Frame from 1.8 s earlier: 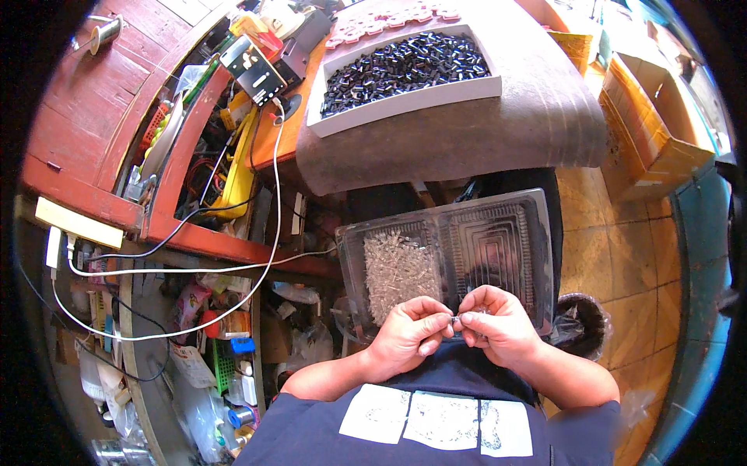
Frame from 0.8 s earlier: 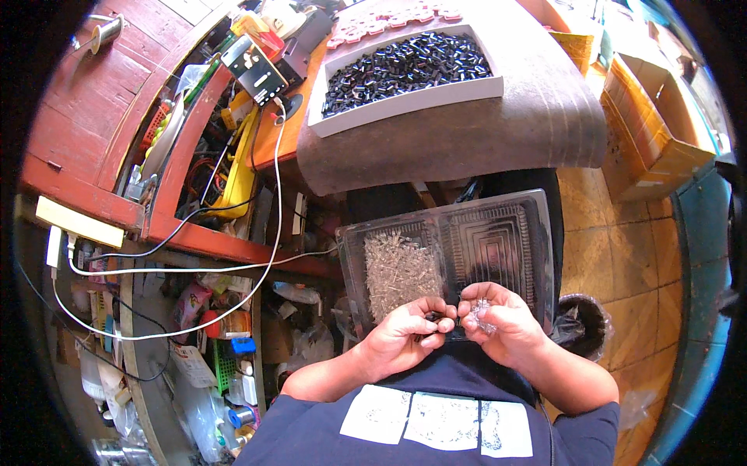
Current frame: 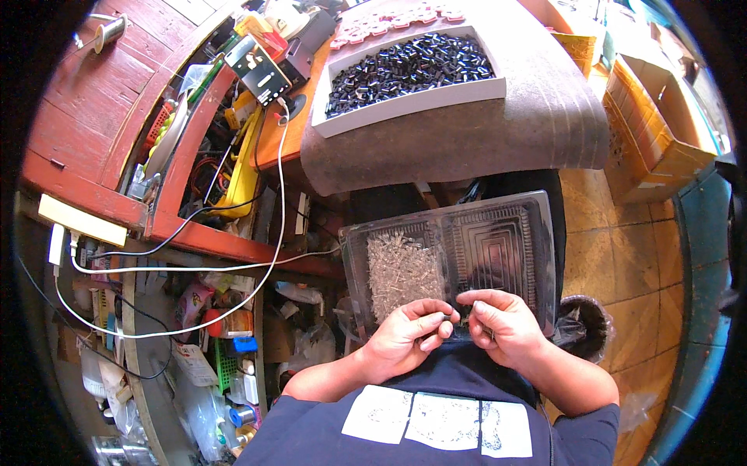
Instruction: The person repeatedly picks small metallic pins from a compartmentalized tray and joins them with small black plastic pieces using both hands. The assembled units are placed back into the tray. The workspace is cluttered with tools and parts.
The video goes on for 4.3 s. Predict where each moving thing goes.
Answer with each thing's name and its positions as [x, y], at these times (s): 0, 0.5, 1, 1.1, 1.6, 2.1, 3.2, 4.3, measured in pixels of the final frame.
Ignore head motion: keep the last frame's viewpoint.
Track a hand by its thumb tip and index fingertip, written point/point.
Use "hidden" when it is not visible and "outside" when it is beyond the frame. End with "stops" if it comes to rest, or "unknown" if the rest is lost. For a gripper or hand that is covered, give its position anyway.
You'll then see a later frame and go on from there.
handful of small metallic pins: [488, 332] [486, 328] [480, 338] [479, 316] [478, 318] [488, 328] [480, 337] hidden
small black plastic piece: hidden hidden hidden hidden hidden hidden [442, 315] [459, 324]
left hand: [436, 311]/[449, 309] [429, 299]/[440, 311] [436, 308]/[447, 320] [438, 310]/[447, 321] [448, 317]/[449, 322] [432, 284]/[449, 283] [432, 309]/[441, 308] [449, 322]/[450, 319]
right hand: [476, 305]/[467, 302] [476, 306]/[470, 302] [466, 317]/[464, 310] [465, 319]/[463, 312] [464, 323]/[460, 314] [484, 309]/[471, 299] [469, 313]/[465, 309] [465, 319]/[464, 321]

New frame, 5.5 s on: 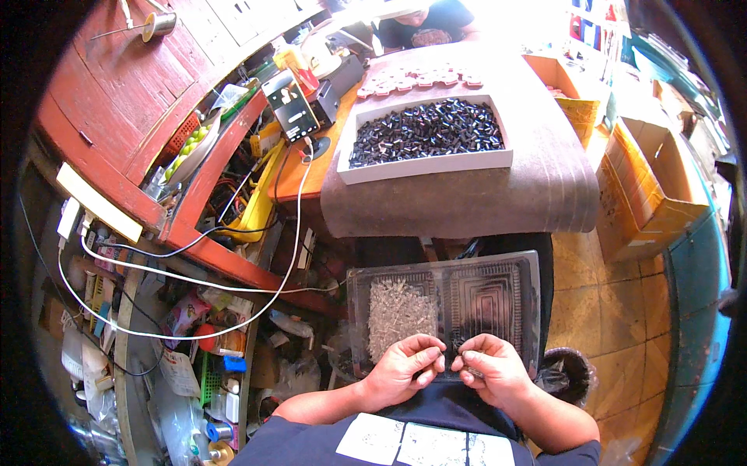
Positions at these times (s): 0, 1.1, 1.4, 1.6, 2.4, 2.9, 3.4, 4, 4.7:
right hand: [467, 353]/[462, 346] [460, 350]/[454, 356] [453, 353]/[452, 363] [457, 352]/[454, 360] [472, 342]/[467, 349] [465, 346]/[461, 351] stops

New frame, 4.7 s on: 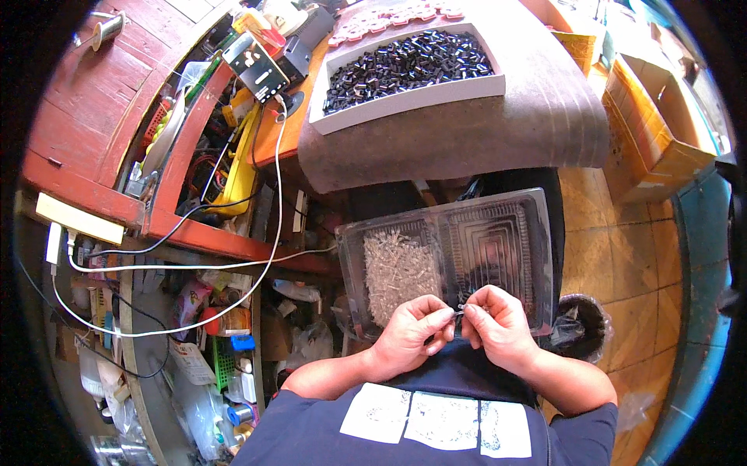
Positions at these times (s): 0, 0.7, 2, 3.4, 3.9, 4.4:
handful of small metallic pins: hidden [502, 321] [506, 327] hidden hidden [487, 327]
small metallic pin: hidden [492, 288] [490, 299] [448, 317] [450, 326] [451, 302]
left hand: [444, 308]/[448, 317] [450, 307]/[454, 302] [414, 297]/[429, 296] [427, 310]/[433, 312] [445, 327]/[440, 323] [431, 296]/[441, 298]
right hand: [467, 307]/[467, 311] [498, 287]/[494, 292] [497, 299]/[497, 302] [456, 320]/[458, 324] [453, 328]/[452, 334] [480, 302]/[469, 307]

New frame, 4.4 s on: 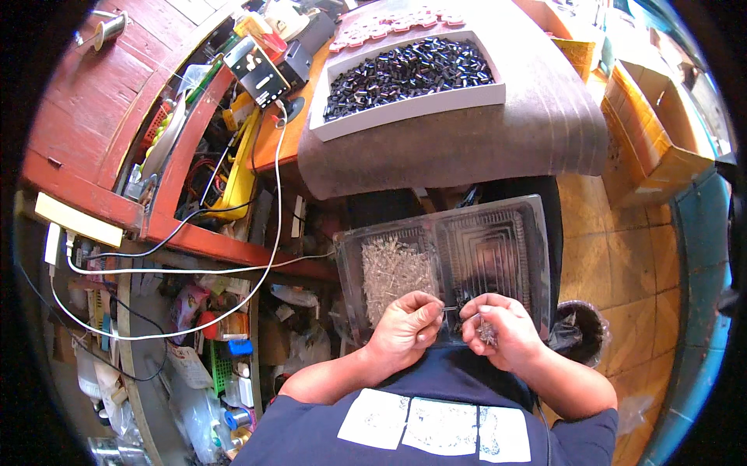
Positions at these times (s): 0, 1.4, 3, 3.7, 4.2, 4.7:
handful of small metallic pins: [486, 333] [502, 335] hidden hidden hidden [485, 329]
left hand: [430, 303]/[439, 304] [430, 315]/[442, 312] [439, 332]/[437, 327] [441, 333]/[439, 331] [442, 336]/[437, 330] [424, 306]/[433, 310]
right hand: [479, 309]/[467, 314] [493, 308]/[492, 303] [455, 326]/[457, 320] [456, 326]/[453, 326] [453, 329]/[454, 336] [485, 300]/[467, 310]

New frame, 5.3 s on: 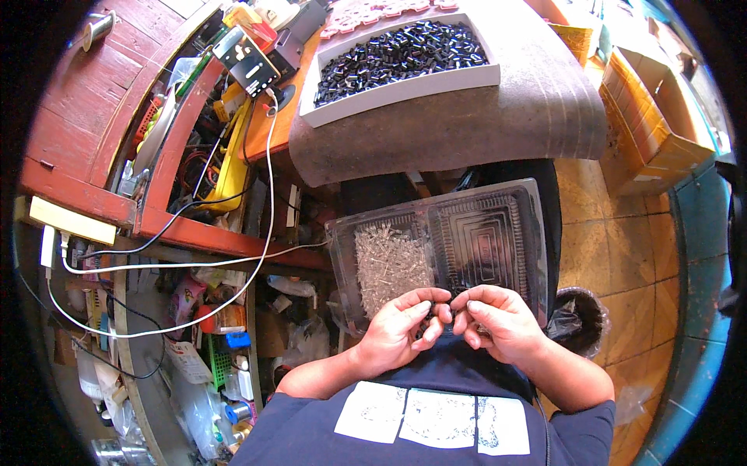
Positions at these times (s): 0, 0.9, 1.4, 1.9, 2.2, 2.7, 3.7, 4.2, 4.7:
left hand: [426, 303]/[443, 293] [430, 309]/[434, 308] [437, 311]/[437, 312] [427, 304]/[438, 299] [423, 300]/[430, 296] [422, 300]/[438, 300] [424, 314]/[430, 305] [439, 325]/[435, 318] [442, 327]/[437, 322]
right hand: [473, 303]/[460, 300] [457, 305]/[455, 313] [450, 314]/[453, 321] [473, 290]/[458, 294] [474, 297]/[459, 292] [468, 303]/[458, 304] [467, 305]/[459, 301] [452, 314]/[449, 313] [454, 314]/[448, 316]

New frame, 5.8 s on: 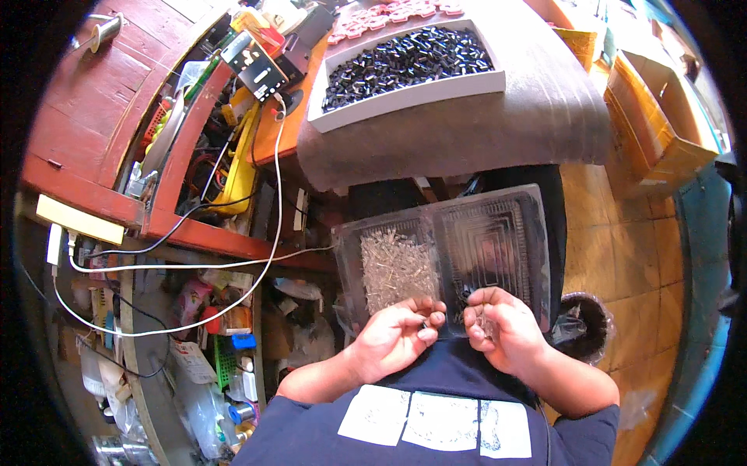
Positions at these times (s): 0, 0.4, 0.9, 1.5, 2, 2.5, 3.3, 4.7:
handful of small metallic pins: [487, 326] [485, 334] hidden hidden hidden [483, 312] [473, 337] hidden
left hand: [420, 317]/[433, 303] [415, 294]/[430, 303] [425, 295]/[445, 295] [438, 311]/[443, 308] [443, 318]/[446, 313] [450, 317]/[448, 320] [453, 319]/[456, 321] [432, 303]/[446, 311]
right hand: [485, 302]/[476, 301] [480, 312]/[467, 302] [470, 315]/[456, 307] [469, 313]/[461, 307] [466, 315]/[459, 304] [467, 314]/[462, 305] [467, 320]/[446, 312] [470, 312]/[473, 310]

